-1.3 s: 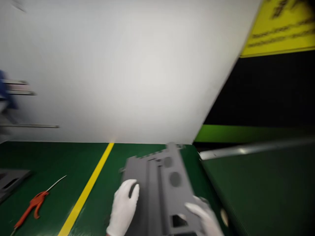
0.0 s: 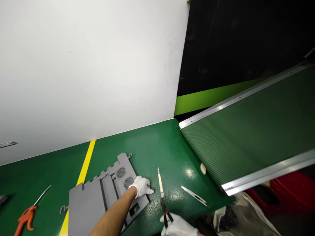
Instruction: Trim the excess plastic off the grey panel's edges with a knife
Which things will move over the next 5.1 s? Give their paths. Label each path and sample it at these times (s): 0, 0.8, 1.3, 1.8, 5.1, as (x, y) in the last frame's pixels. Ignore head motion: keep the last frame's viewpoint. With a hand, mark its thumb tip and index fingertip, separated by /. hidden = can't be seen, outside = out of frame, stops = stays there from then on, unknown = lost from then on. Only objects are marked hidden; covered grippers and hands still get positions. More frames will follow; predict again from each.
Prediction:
grey plastic panel: (106, 200) (108, 205) (109, 201) (106, 204) (112, 214)
black-handled cutting pliers: (165, 212) (153, 202) (151, 198) (152, 199) hidden
left hand: (153, 195)/(148, 193) (154, 187)/(148, 191) (154, 187)/(150, 192) (155, 194)/(149, 192) (130, 163)/(128, 166)
right hand: outside/(162, 225) (150, 207)/(154, 209) (150, 198)/(154, 207) (150, 200)/(156, 207) unknown

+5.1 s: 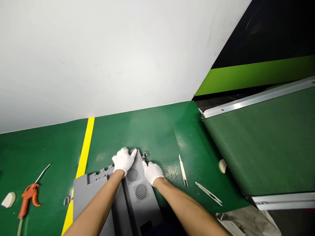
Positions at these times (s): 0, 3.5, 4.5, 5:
grey plastic panel: (118, 203) (133, 188) (143, 202) (157, 175)
left hand: (137, 149)/(133, 150) (129, 171)/(121, 166) (193, 181)/(185, 181) (234, 191)/(223, 190)

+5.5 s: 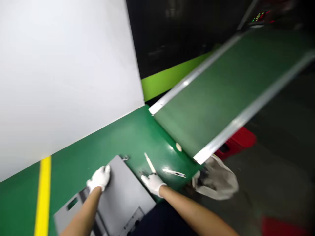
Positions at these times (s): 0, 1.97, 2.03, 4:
grey plastic panel: (107, 206) (93, 214) (92, 213) outside
black-handled cutting pliers: (145, 176) hidden hidden (134, 177)
cream-handled knife: (150, 164) (150, 164) (150, 164) (144, 163)
left hand: (108, 166)/(105, 168) (118, 152)/(120, 158) (113, 148)/(118, 154) outside

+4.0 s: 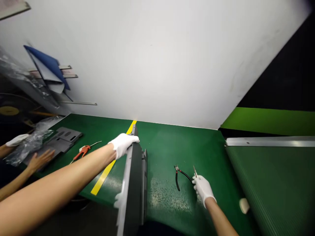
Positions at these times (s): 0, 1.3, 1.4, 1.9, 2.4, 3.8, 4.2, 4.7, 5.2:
grey plastic panel: (133, 187) (137, 192) (137, 192) (137, 193) (137, 195) (129, 175) (130, 174) (130, 174) (132, 173)
cream-handled knife: (196, 174) (148, 212) (149, 213) (149, 217) hidden (136, 136) (138, 136) stops
left hand: (141, 139)/(138, 141) (138, 136)/(136, 125) (138, 136)/(136, 125) (138, 136)/(137, 125) (138, 136)/(137, 125) (129, 122)/(133, 131) (132, 122)/(135, 130) (133, 123)/(135, 130) (135, 122)/(137, 130)
right hand: (194, 177)/(193, 179) (150, 219)/(158, 226) (151, 222)/(159, 228) (149, 222)/(161, 231) unknown

